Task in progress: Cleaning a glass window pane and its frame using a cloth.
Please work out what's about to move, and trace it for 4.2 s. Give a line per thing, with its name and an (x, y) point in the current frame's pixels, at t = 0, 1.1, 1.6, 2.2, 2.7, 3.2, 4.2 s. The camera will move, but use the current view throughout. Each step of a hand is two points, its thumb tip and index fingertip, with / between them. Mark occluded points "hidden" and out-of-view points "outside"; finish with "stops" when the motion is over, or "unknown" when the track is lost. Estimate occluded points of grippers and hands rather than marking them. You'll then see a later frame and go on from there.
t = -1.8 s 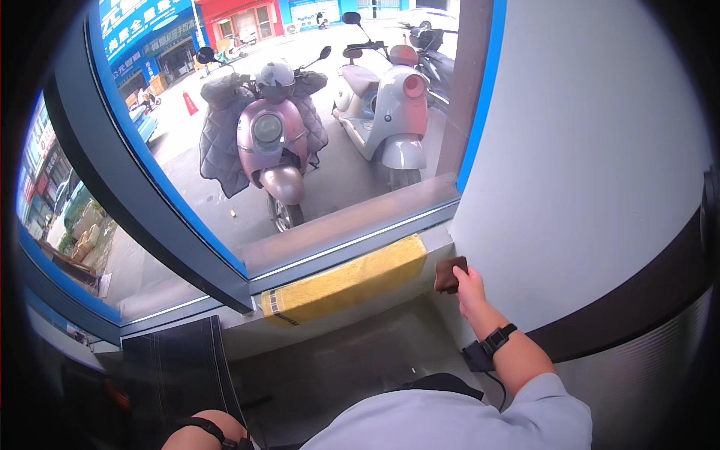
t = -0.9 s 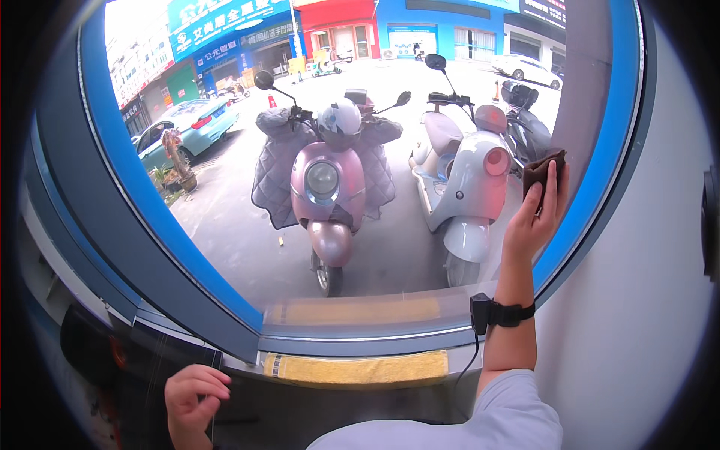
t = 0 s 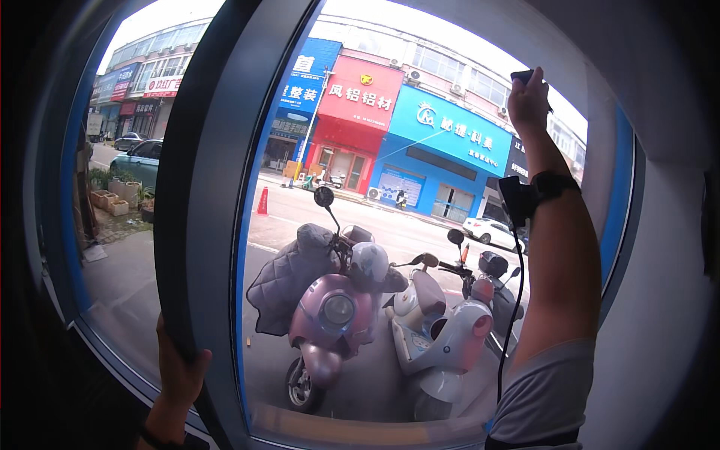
brown cleaning cloth: (524, 78) (567, 90) (619, 157) (550, 62) outside outside (602, 98)
left hand: (206, 348)/(172, 307) (156, 341)/(128, 326) unknown
right hand: (523, 82)/(542, 73) (571, 99)/(570, 83) (619, 157)/(619, 150) (548, 67)/(548, 54) outside (468, 6)/outside (597, 102)/(598, 96)

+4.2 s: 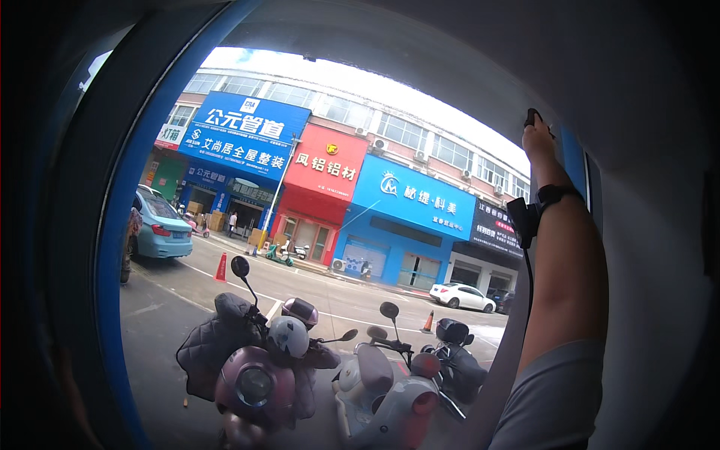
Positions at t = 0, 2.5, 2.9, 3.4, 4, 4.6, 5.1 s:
brown cleaning cloth: (532, 117) (577, 206) (426, 103) (193, 75) (503, 173) (574, 251) (411, 150)
right hand: (525, 123)/(527, 116) (571, 206)/(572, 210) (383, 109)/(419, 92) (172, 98)/(176, 79) (491, 186)/(497, 167) (566, 253)/(572, 247) (373, 168)/(404, 140)

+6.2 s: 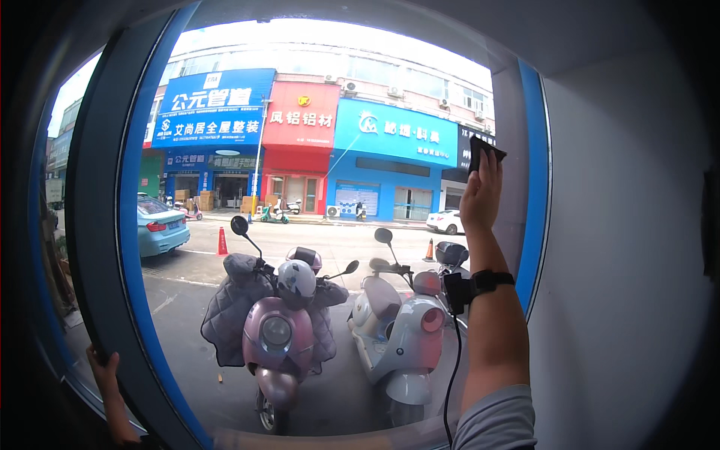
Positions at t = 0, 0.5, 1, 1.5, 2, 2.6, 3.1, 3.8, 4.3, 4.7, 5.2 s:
brown cleaning cloth: (484, 154) (486, 145) (152, 146) (294, 145) (536, 221) (236, 159) (182, 195) (526, 260) (216, 198) (160, 229) (465, 254)
left hand: (113, 350)/(97, 338) (122, 361)/(102, 340) (140, 360)/(115, 340) (125, 359)/(104, 340) (107, 351)/(89, 335) (125, 361)/(104, 340) (127, 361)/(106, 340) (115, 361)/(96, 341) (132, 363)/(109, 345) (131, 361)/(107, 343) (117, 358)/(98, 341)
right hand: (477, 174)/(483, 154) (472, 156)/(483, 139) (139, 176)/(138, 142) (290, 179)/(285, 144) (530, 227)/(537, 223) (211, 192)/(219, 154) (185, 235)/(170, 202) (522, 267)/(529, 255) (201, 233)/(201, 194) (165, 261)/(146, 230) (454, 280)/(461, 254)

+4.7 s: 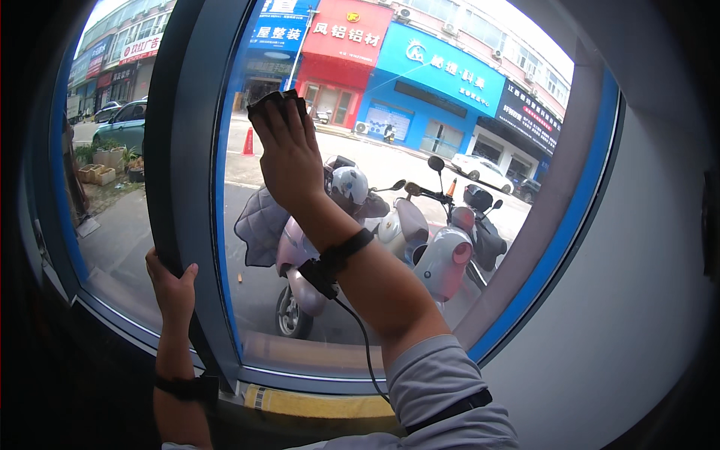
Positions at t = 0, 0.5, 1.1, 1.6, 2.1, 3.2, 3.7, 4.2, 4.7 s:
brown cleaning cloth: (277, 111) (538, 203) (514, 212) (232, 164) (525, 245) (232, 228) (481, 278) (508, 306) (309, 260)
left hand: (186, 266)/(158, 248) (170, 264)/(144, 247) (164, 260)/(140, 243) (185, 260)/(154, 246) (164, 259)/(139, 245) (178, 258)/(153, 240) (152, 254)/(130, 239) (141, 255)/(120, 238) (179, 262)/(152, 243)
right hand: (272, 147)/(258, 111) (525, 220)/(535, 202) (495, 223)/(512, 205) (229, 202)/(220, 171) (513, 261)/(524, 244) (232, 261)/(216, 236) (468, 293)/(473, 275) (501, 312)/(511, 305) (288, 284)/(291, 259)

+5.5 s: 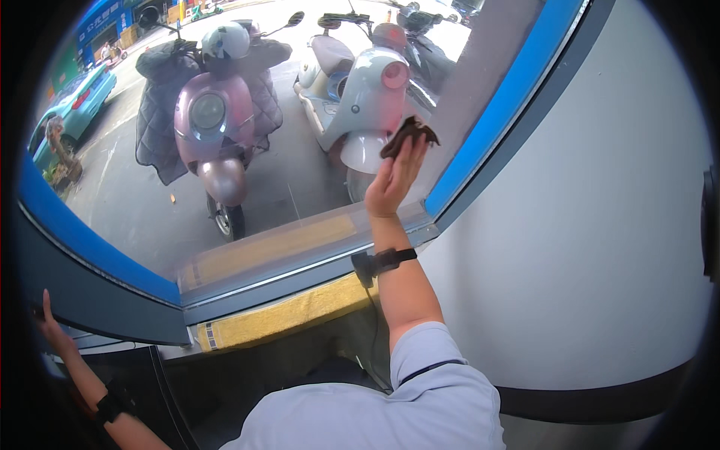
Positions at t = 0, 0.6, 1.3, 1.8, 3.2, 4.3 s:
brown cleaning cloth: (409, 137) (454, 178) (406, 228) (437, 159) (380, 72) (321, 31)
right hand: (388, 159)/(405, 135) (447, 177)/(454, 176) (402, 220)/(410, 221) (415, 175)/(435, 164) (327, 100)/(364, 78) (264, 70)/(306, 23)

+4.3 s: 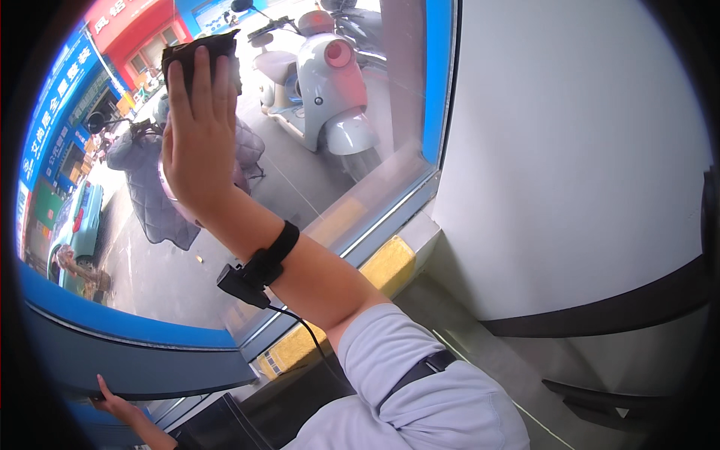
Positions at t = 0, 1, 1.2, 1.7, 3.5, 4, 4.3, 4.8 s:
brown cleaning cloth: (201, 63) (285, 380) (284, 386) (263, 388) (247, 402) (256, 399) (256, 397) (272, 398)
left hand: (94, 375)/(90, 378) (253, 383)/(239, 371) (253, 394)/(241, 380) (230, 401)/(232, 394) (229, 396)/(234, 393) (235, 394)/(236, 393) (234, 393)/(237, 392) (238, 403)/(240, 404)
right hand: (178, 120)/(184, 66) (271, 350)/(294, 380) (260, 351)/(291, 378) (229, 377)/(273, 372) (237, 399)/(248, 397) (230, 385)/(254, 386) (235, 386)/(254, 384) (229, 366)/(267, 377)

